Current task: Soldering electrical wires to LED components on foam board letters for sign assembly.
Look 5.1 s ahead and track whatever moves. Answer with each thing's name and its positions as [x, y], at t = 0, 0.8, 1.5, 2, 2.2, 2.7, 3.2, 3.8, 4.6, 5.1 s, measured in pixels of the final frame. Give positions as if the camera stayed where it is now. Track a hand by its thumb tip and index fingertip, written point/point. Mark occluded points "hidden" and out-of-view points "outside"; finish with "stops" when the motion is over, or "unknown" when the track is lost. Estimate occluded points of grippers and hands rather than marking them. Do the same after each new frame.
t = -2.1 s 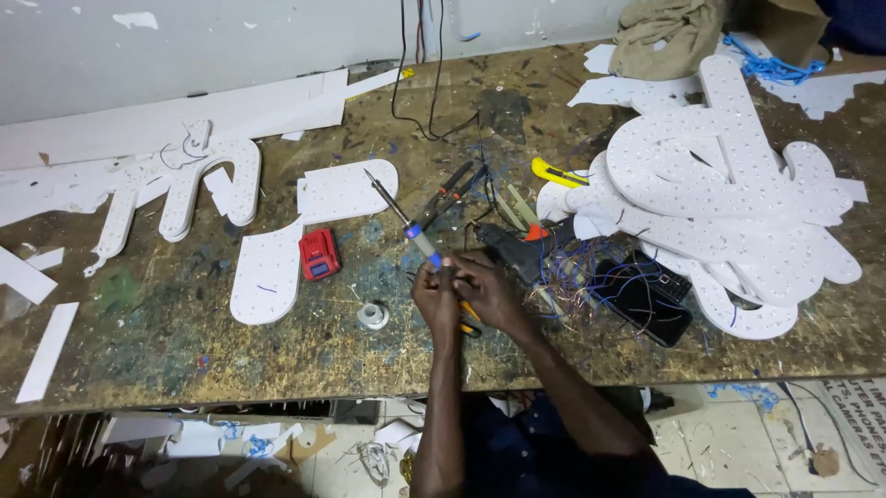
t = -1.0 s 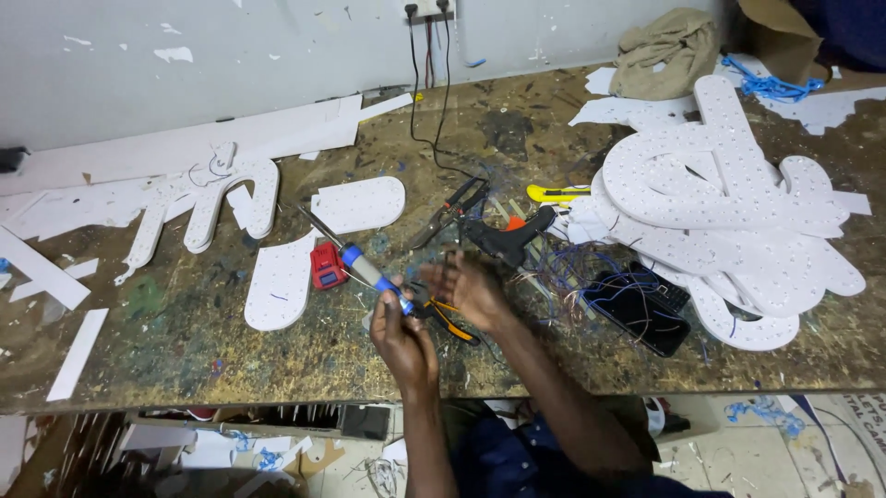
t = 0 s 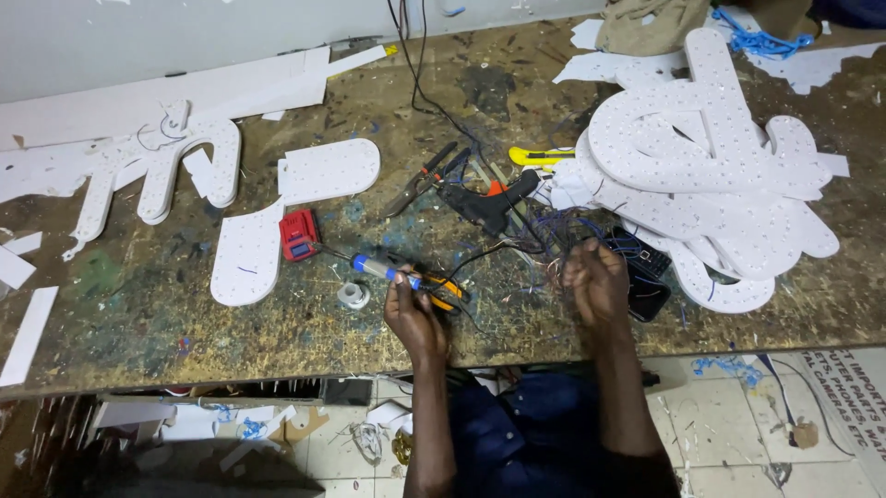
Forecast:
blue and grey soldering iron: [361, 263] [420, 249] [428, 239] [409, 247] [438, 250] [510, 224] [486, 252] [462, 263] [440, 255] [430, 249]
left hand: [399, 276]/[408, 269] [460, 271]/[466, 266] [458, 265]/[463, 268] [440, 272]/[451, 291] [465, 279]/[468, 303] [442, 279]/[443, 279] [383, 270]/[390, 275] [414, 316]/[417, 311] [444, 303]/[446, 299] [442, 300]/[437, 301]
right hand: [585, 244]/[584, 251] [520, 260]/[517, 259] [482, 286]/[484, 273] [458, 300]/[453, 254] [460, 295]/[443, 266] [528, 250]/[523, 240] [487, 287]/[479, 277] [463, 300]/[453, 301] [441, 289]/[442, 293] [440, 283]/[433, 279]

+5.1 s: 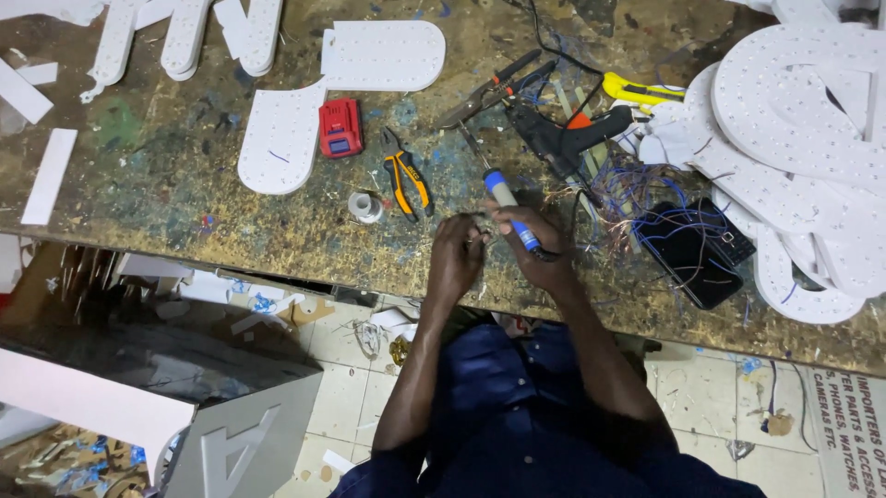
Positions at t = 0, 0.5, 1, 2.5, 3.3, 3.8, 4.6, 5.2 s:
blue and grey soldering iron: [494, 181] [534, 193] [522, 192] [526, 197] [537, 197] [525, 183] [503, 158] [514, 183]
thin dark wire piece: [482, 235] [447, 255] [479, 226] [482, 268] [473, 229] [490, 219] [475, 230] [474, 230]
left hand: [485, 237]/[480, 237] [455, 256]/[452, 258] [494, 222]/[496, 215] [480, 268]/[487, 266] [480, 226]/[480, 212] [495, 221]/[489, 201] [472, 243]/[477, 229] [467, 233]/[462, 220]
right hand: [496, 223]/[489, 217] [534, 236]/[527, 222] [519, 234]/[507, 226] [523, 235]/[511, 226] [532, 237]/[525, 217] [514, 218]/[505, 218] [484, 208]/[486, 199] [519, 228]/[516, 199]

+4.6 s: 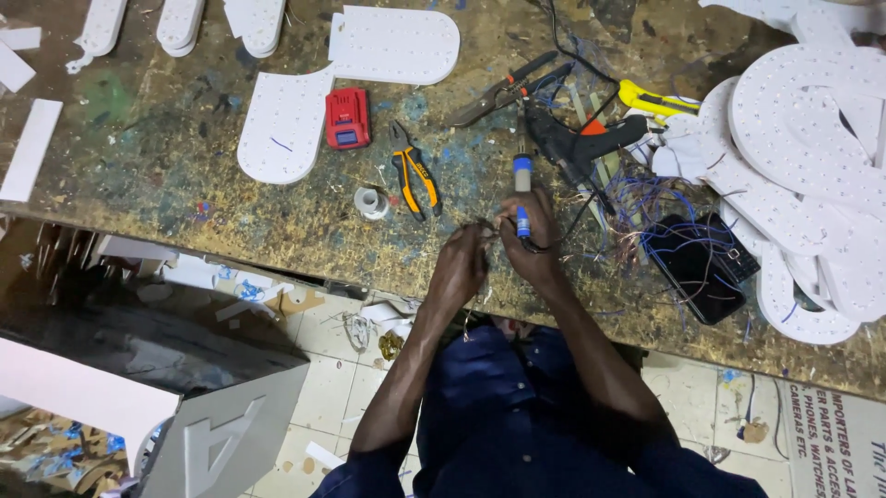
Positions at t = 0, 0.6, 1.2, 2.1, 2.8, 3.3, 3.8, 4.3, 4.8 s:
blue and grey soldering iron: [522, 165] [537, 192] [578, 222] [586, 249] stops
left hand: [482, 248]/[488, 234] [481, 240]/[475, 226] [486, 229]/[486, 225] stops
right hand: [499, 214]/[502, 205] [538, 239]/[537, 209] [631, 252]/[605, 226] [624, 251]/[615, 249] stops

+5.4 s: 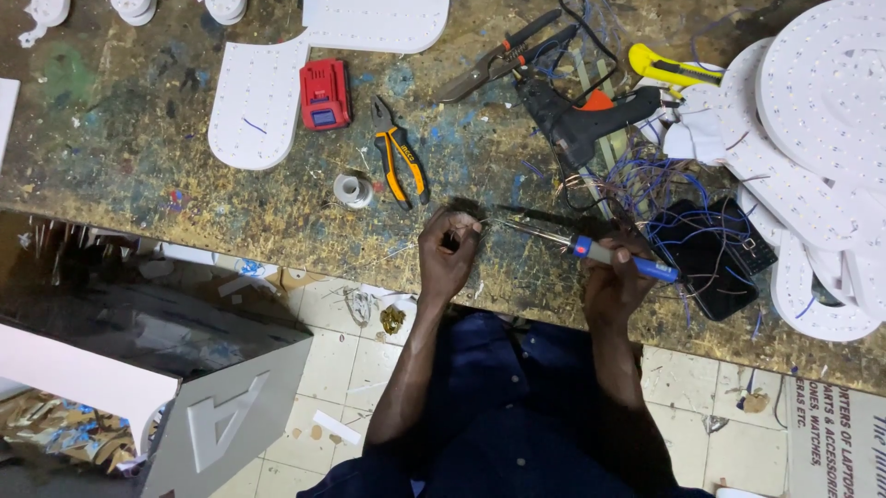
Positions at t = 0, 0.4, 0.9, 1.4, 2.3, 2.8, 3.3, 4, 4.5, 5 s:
blue and grey soldering iron: [581, 246] [582, 246] [582, 248] [580, 248] [584, 245] [589, 237] [592, 238] [598, 234] [583, 231] [707, 223]
orange and black pliers: [396, 152] [396, 152] [396, 152] [396, 152] [396, 152] [396, 152] [356, 121] [366, 116] stops
thin dark wire piece: [479, 224] [479, 225] [478, 225] [477, 225] [477, 222] [457, 198] [380, 149] [384, 66] hidden hidden
left hand: [476, 221]/[476, 224] [476, 222]/[474, 226] [475, 222]/[474, 225] [475, 223]/[473, 227] [474, 221]/[472, 223] [447, 197]/[453, 201] [374, 152]/[378, 157] [384, 72]/[385, 66] [378, 135]/[376, 129] [607, 181]/[615, 179]
right hand: [621, 248]/[615, 249] [622, 249]/[610, 250] [619, 251]/[617, 252] [624, 245]/[622, 248] [626, 246]/[616, 251] [633, 246]/[628, 251] [633, 244]/[629, 248] [644, 245]/[622, 238] [624, 248]/[610, 233] [729, 268]/[729, 234]

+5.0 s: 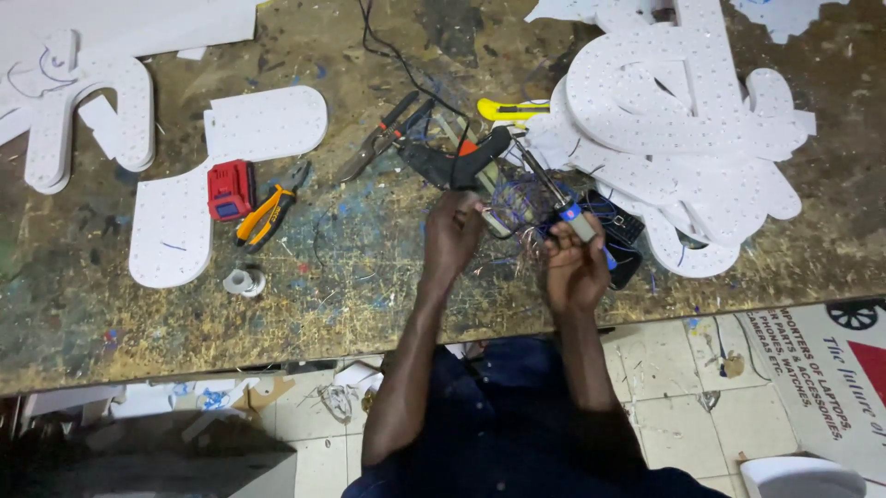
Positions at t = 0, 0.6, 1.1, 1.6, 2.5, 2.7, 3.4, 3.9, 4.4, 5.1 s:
blue and grey soldering iron: [570, 213] [572, 210] [569, 213] [565, 215] [575, 210] [576, 210] [531, 234] [492, 261] [447, 271] [443, 269]
thin blue wire piece: hidden hidden hidden hidden [504, 146] [480, 135] [344, 247] [360, 265] [351, 262] [351, 260]
left hand: [478, 203]/[484, 200] [474, 153]/[485, 156] [332, 173]/[338, 174] [313, 198]/[303, 198] [499, 155]/[502, 151] [474, 135]/[475, 127] [338, 248]/[341, 242] [361, 259]/[367, 260] [354, 256]/[361, 256] [353, 255]/[361, 255]
right hand: [600, 242]/[590, 216] [603, 237]/[590, 212] [603, 238]/[589, 213] [597, 239]/[585, 215] [606, 238]/[593, 212] [605, 238]/[593, 212] [565, 256]/[551, 231] [525, 273]/[515, 260] [473, 286]/[468, 269] [468, 286]/[461, 268]

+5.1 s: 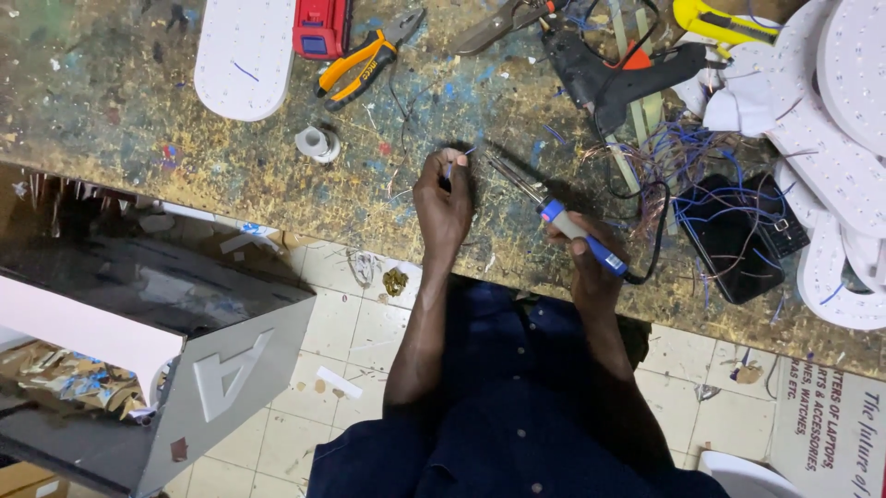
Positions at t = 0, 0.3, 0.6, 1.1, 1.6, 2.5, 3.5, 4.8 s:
blue and grey soldering iron: [552, 210] [551, 211] [548, 211] [549, 210] [550, 212] [566, 208] [722, 222] [651, 217]
thin blue wire piece: [453, 165] [453, 164] [454, 164] [454, 164] [455, 164] [418, 146] [374, 155] [374, 155]
left hand: [458, 159]/[466, 162] [456, 159]/[464, 160] [459, 160]/[466, 161] [458, 159]/[467, 162] [460, 162]/[468, 165] [428, 140]/[431, 144] [646, 155]/[646, 144] [483, 138]/[493, 130]
right hand: [577, 243]/[573, 216] [576, 243]/[572, 213] [573, 240]/[568, 213] [574, 240]/[569, 213] [575, 240]/[569, 212] [594, 239]/[588, 209] [702, 272]/[736, 245] [648, 265]/[665, 227]

